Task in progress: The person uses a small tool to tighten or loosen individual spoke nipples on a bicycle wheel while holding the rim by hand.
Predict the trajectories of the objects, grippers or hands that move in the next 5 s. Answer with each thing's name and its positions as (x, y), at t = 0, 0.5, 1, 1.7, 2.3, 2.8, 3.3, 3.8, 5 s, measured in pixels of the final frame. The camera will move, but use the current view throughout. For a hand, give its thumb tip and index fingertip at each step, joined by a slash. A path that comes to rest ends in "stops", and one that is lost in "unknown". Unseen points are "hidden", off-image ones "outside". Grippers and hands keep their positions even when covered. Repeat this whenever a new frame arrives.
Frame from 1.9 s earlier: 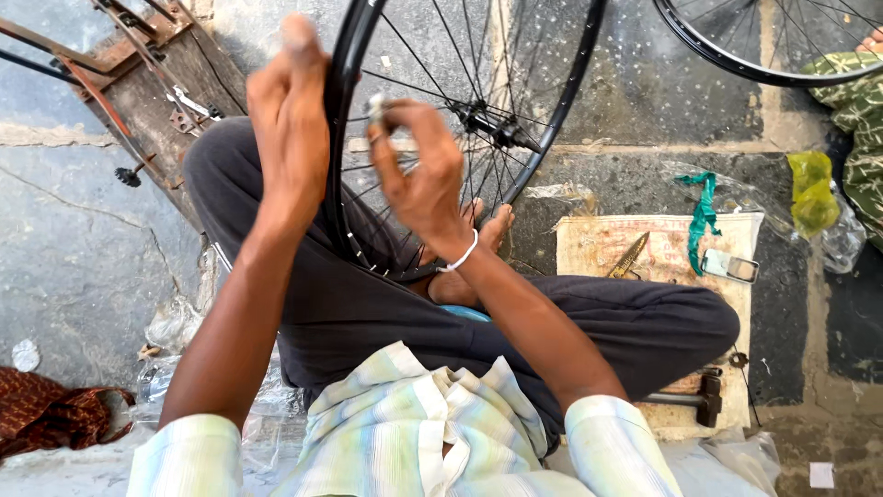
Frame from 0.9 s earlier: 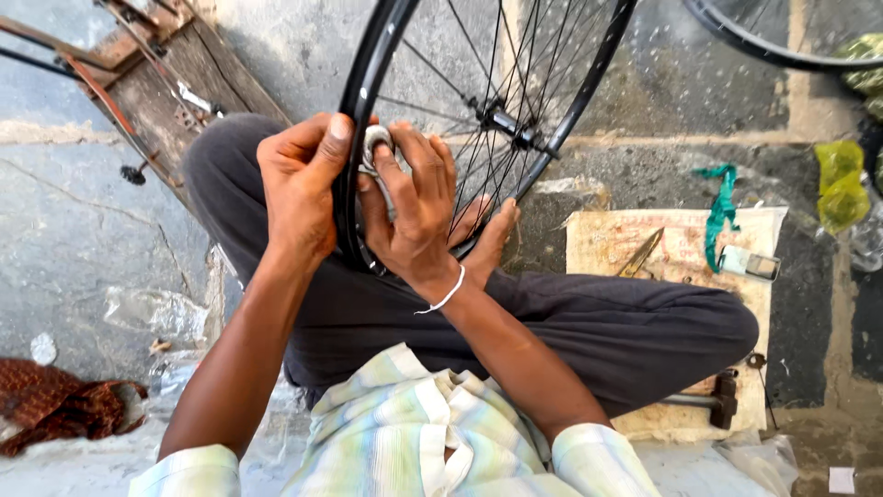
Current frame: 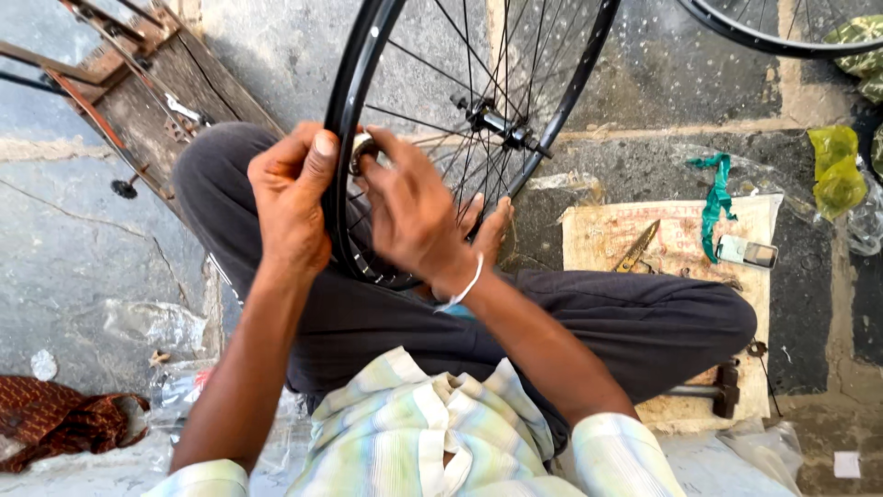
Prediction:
black spoked bicycle wheel: (483, 119) (484, 121) (454, 140) (464, 114) (463, 116) (468, 114) (475, 111) (464, 112) (470, 117)
small round metal spoke wrench: (363, 149) (373, 145) (419, 150) (361, 156) (354, 153) stops
left hand: (333, 130)/(353, 134) (329, 130)/(350, 134) (329, 94)/(338, 151) (317, 142)/(333, 152) (317, 139)/(331, 143) (320, 144)/(333, 141) (320, 133)/(348, 148) (323, 139)/(347, 139) (313, 137)/(326, 140)
right hand: (361, 170)/(374, 147) (360, 147)/(373, 123) (405, 159)/(423, 137) (339, 186)/(345, 136) (361, 177)/(361, 138) (349, 168)/(361, 137) (359, 166)/(367, 150) (351, 179)/(362, 161) (354, 163)/(358, 142)

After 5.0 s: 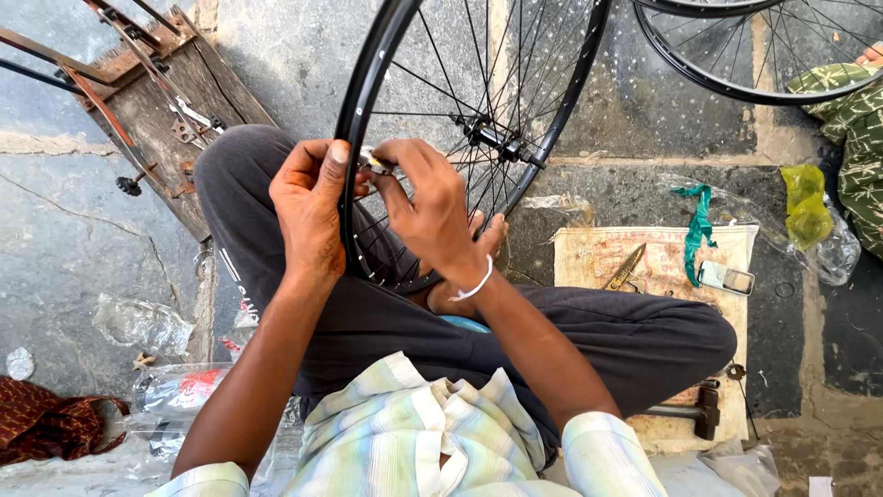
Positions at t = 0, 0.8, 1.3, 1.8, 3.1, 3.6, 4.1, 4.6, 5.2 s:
small round metal spoke wrench: (373, 163) (371, 160) (415, 139) (376, 150) (397, 133) (378, 155) (390, 144) (386, 158) (385, 151)
left hand: (337, 145)/(347, 148) (340, 149)/(352, 161) (346, 76)/(358, 137) (346, 134)/(354, 144) (347, 130)/(348, 126) (346, 136)/(361, 156) (352, 72)/(368, 119) (353, 142)/(363, 162) (352, 150)/(372, 158)
right hand: (372, 171)/(378, 152) (364, 181)/(370, 145) (403, 155)/(417, 136) (372, 178)/(356, 129) (404, 142)/(410, 120) (378, 179)/(378, 137) (390, 161)/(406, 146) (385, 190)/(376, 132) (385, 183)/(389, 151)

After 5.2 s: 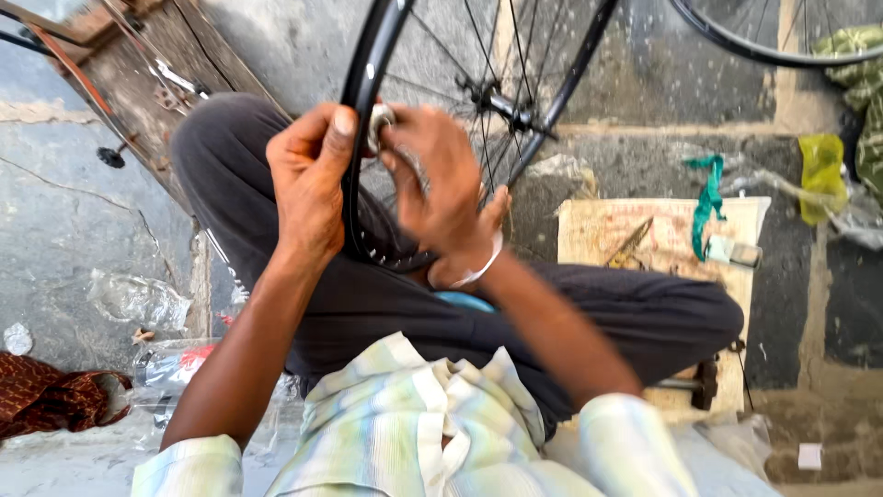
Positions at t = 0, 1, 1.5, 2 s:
small round metal spoke wrench: (379, 126) (387, 137) (413, 111) (370, 135)
left hand: (344, 125)/(367, 132) (346, 116)/(360, 132) (339, 55)/(355, 112) (336, 119)/(345, 126)
right hand: (380, 160)/(384, 126) (378, 134)/(385, 106) (401, 132)/(418, 111) (366, 161)/(360, 117)

